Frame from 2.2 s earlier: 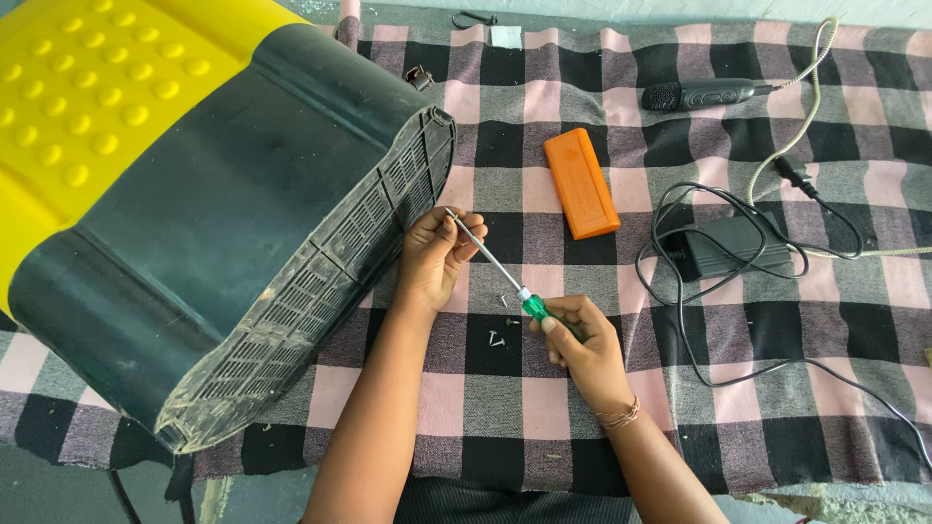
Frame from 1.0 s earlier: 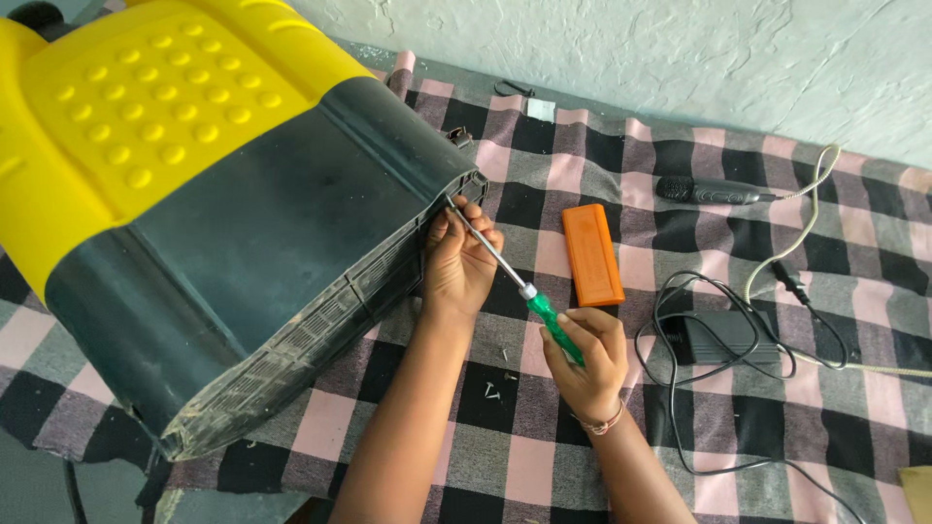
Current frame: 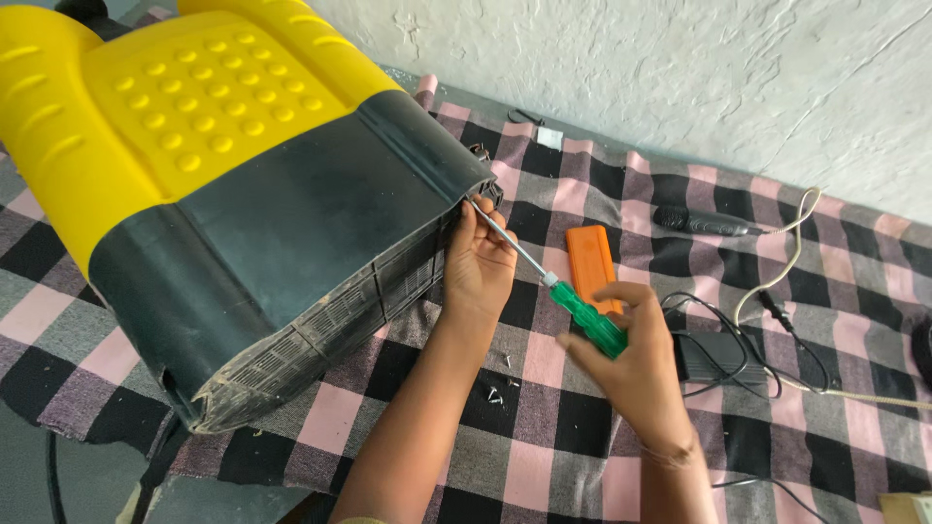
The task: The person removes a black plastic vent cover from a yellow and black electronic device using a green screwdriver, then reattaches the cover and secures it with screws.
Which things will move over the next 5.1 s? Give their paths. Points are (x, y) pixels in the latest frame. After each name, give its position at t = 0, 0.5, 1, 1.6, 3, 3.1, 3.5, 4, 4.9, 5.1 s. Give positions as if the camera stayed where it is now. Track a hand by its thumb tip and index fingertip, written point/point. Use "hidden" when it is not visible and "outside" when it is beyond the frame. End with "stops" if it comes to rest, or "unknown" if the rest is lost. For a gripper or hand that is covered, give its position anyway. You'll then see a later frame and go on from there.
left hand: (465, 205)/(476, 200) (461, 207)/(480, 198) (460, 208)/(477, 199) (467, 207)/(480, 198) (504, 225)/(525, 217) (504, 233)/(526, 222) (524, 229)/(523, 236) (521, 243)/(526, 239) (506, 235)/(518, 227) (513, 228)/(523, 225)
right hand: (571, 332)/(600, 295) (576, 322)/(582, 311) (583, 341)/(595, 309) (617, 307)/(586, 308) (583, 319)/(570, 311) (604, 299)/(566, 309) (585, 331)/(599, 300) (579, 297)/(582, 287) (559, 348)/(572, 321) (571, 339)/(591, 314)

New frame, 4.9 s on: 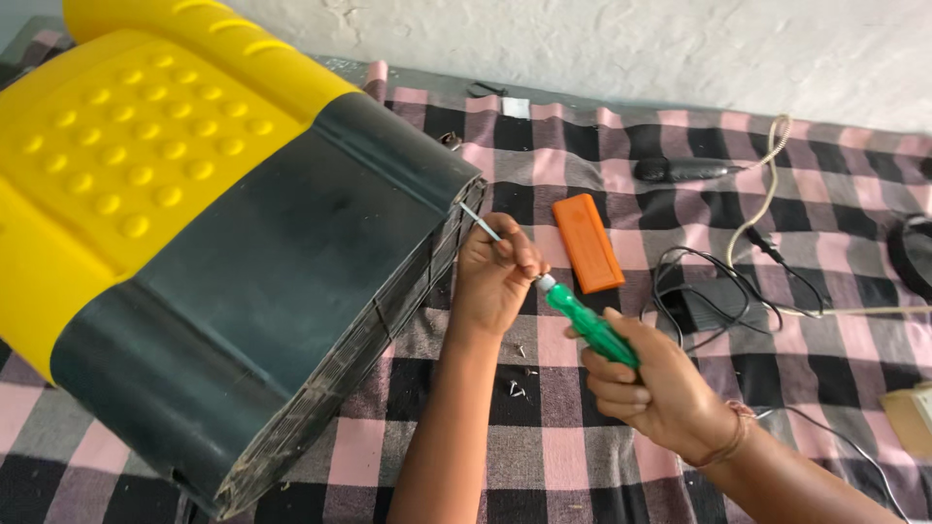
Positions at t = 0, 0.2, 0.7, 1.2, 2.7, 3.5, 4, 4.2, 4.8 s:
green-handled screwdriver: (546, 282) (553, 279) (540, 285) (542, 284) (555, 274) (583, 274) (590, 264) (578, 273) (558, 298)
small dark screw: (530, 371) (530, 371) (530, 371) (530, 371) (530, 371) (530, 371) (521, 370) (517, 369) (475, 252)
left hand: (505, 243)/(515, 231) (509, 233)/(518, 226) (489, 230)/(503, 225) (484, 232)/(501, 225) (494, 230)/(501, 225) (523, 263)/(523, 262) (533, 377)/(528, 367) (524, 351)/(516, 351) (461, 258)/(469, 250)
right hand: (578, 349)/(586, 319) (591, 341)/(606, 310) (573, 351)/(590, 320) (587, 363)/(602, 330) (588, 308)/(609, 319) (589, 299)/(590, 291) (599, 296)/(588, 291) (589, 303)/(589, 294) (578, 319)/(580, 308)

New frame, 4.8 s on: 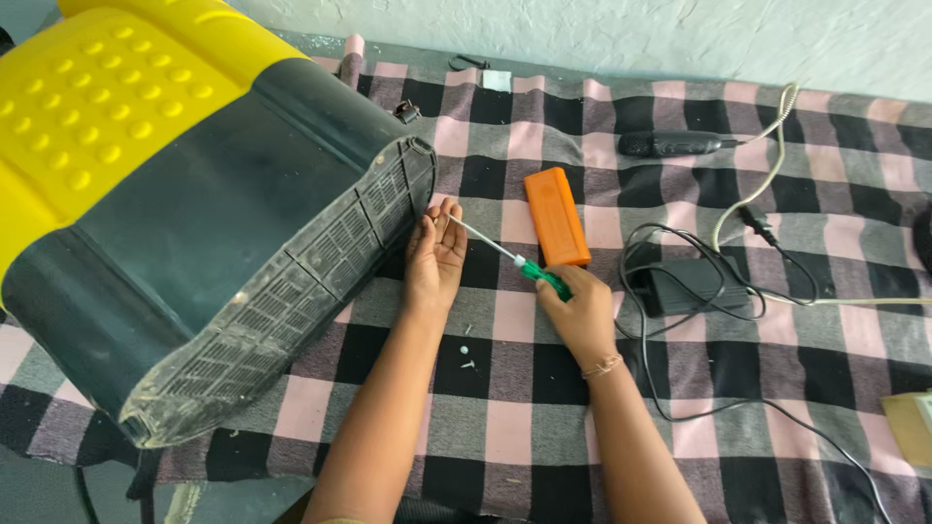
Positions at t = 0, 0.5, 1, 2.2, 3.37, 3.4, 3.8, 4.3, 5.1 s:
green-handled screwdriver: (520, 261) (517, 263) (515, 261) (498, 250) (505, 234) (504, 232) (512, 228) (508, 227) (504, 232)
small dark screw: (441, 214) (436, 216) (438, 213) (431, 192) stops
left hand: (426, 219)/(436, 212) (431, 213)/(442, 206) (433, 211)/(445, 204) (432, 199)/(449, 194) (433, 195)/(447, 185) (433, 194)/(447, 185) (451, 198)/(462, 190) (448, 193)/(456, 196) (458, 189)/(471, 199)
right hand: (539, 282)/(545, 271) (536, 283)/(543, 273) (535, 283)/(542, 274) (514, 276)/(524, 265) (537, 261)/(543, 239) (537, 265)/(546, 238) (570, 234)/(559, 239) (569, 241)/(556, 248) (566, 236)/(553, 262)

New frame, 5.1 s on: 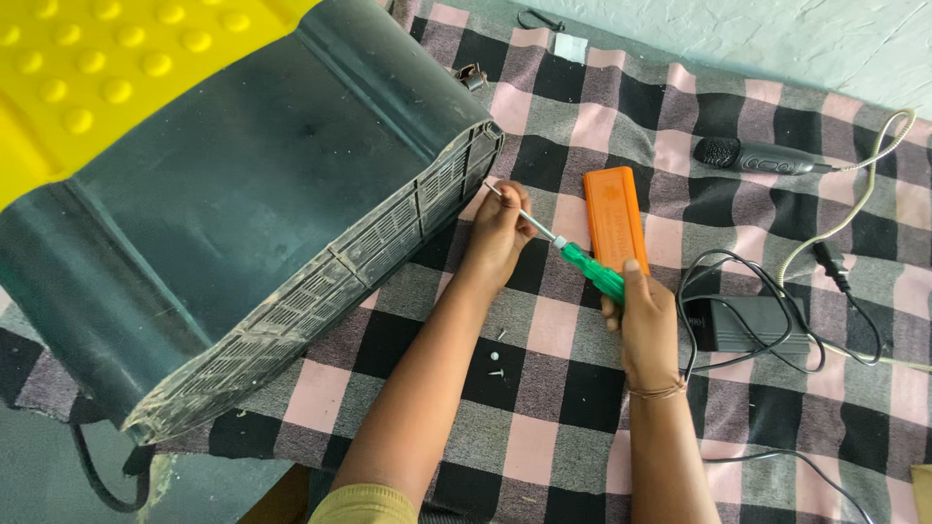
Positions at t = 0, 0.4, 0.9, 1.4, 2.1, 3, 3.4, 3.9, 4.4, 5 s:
green-handled screwdriver: (559, 242) (565, 239) (567, 241) (571, 250) (564, 249) (556, 247) (556, 249) (551, 252) (545, 255) (531, 260)
left hand: (516, 183)/(527, 195) (535, 200)/(544, 204) (539, 207)/(542, 212) (548, 225)/(554, 221) (527, 221)/(537, 214) (543, 227)/(547, 221) (547, 226)/(545, 226) (542, 223)/(544, 227) (531, 220)/(542, 217) (522, 212)/(537, 211)
right hand: (632, 263)/(608, 286) (609, 287)/(618, 272) (618, 285)/(613, 284) (647, 271)/(607, 307) (643, 272)/(611, 315) (627, 279)/(598, 302) (592, 292)/(613, 282) (584, 300)/(605, 282) (577, 301)/(581, 286) (546, 306)/(554, 291)

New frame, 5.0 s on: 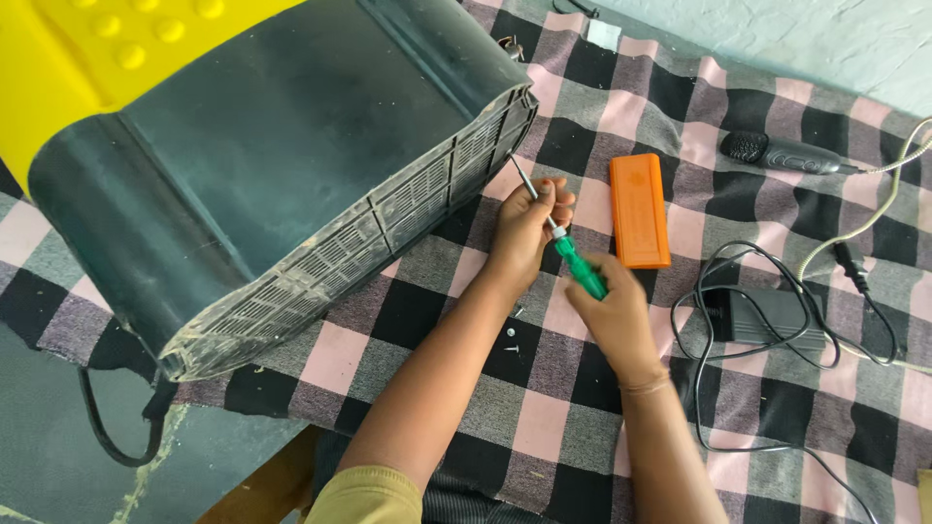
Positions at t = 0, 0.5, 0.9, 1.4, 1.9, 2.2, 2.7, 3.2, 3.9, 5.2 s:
green-handled screwdriver: (558, 231) (572, 217) (556, 239) (606, 242) (594, 252) (552, 268) (545, 307) (538, 305) (539, 307) (530, 320)
small silver screw: (511, 332) (511, 332) (511, 332) (511, 332) (483, 298) (466, 278) (437, 244) (442, 246) (442, 253) (454, 232)
left hand: (549, 186)/(564, 186) (528, 180)/(556, 170) (525, 185)/(549, 183) (512, 235)/(516, 225) (516, 352)/(508, 335) (461, 275)/(466, 278) (432, 243)/(439, 251) (436, 245)/(446, 250) (437, 248)/(450, 253) (450, 240)/(471, 245)
right hand: (573, 273)/(581, 260) (592, 245)/(589, 246) (578, 263)/(563, 275) (609, 293)/(605, 289) (593, 290)/(584, 289) (561, 312)/(562, 273) (554, 324)/(556, 299) (548, 322)/(549, 298) (550, 325)/(551, 300) (542, 347)/(546, 324)

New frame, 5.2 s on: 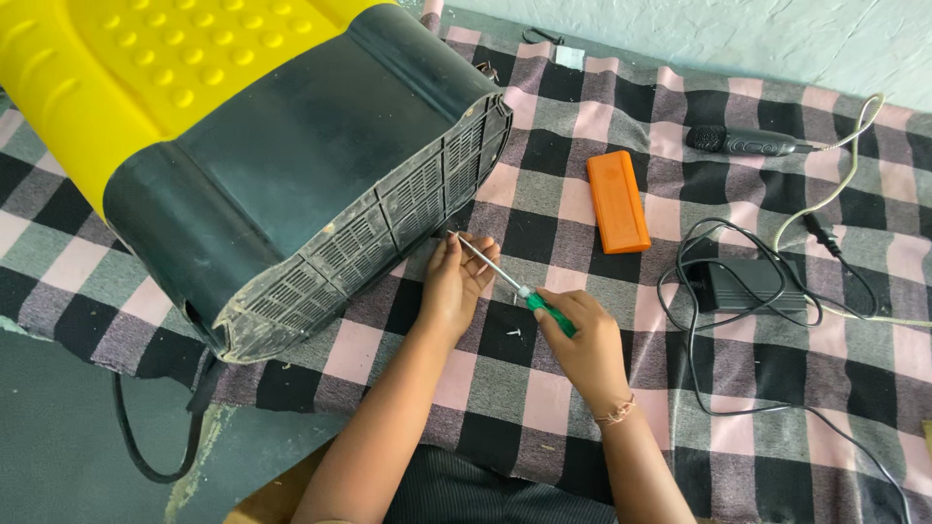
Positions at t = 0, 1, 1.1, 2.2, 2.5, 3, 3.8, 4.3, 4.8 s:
green-handled screwdriver: (524, 291) (521, 263) (518, 264) (524, 255) (527, 250) (526, 248) (520, 249) (504, 257) (510, 251)
small silver screw: (453, 234) (461, 216) (461, 214) (458, 212) (458, 211) (452, 212) (451, 208) (439, 211) (438, 210)
left hand: (449, 237)/(468, 240) (454, 217)/(472, 213) (454, 216)/(472, 213) (454, 212)/(469, 210) (465, 221)/(481, 215) (473, 219)/(483, 220) (493, 223)/(500, 231) (493, 229)/(494, 233) (504, 234)/(508, 238)
right hand: (537, 313)/(539, 293) (533, 290)/(543, 269) (530, 300)/(540, 271) (560, 284)/(572, 275) (590, 269)/(586, 265) (579, 277)/(587, 272) (548, 263)/(548, 279) (523, 274)/(539, 289) (506, 282)/(526, 260)

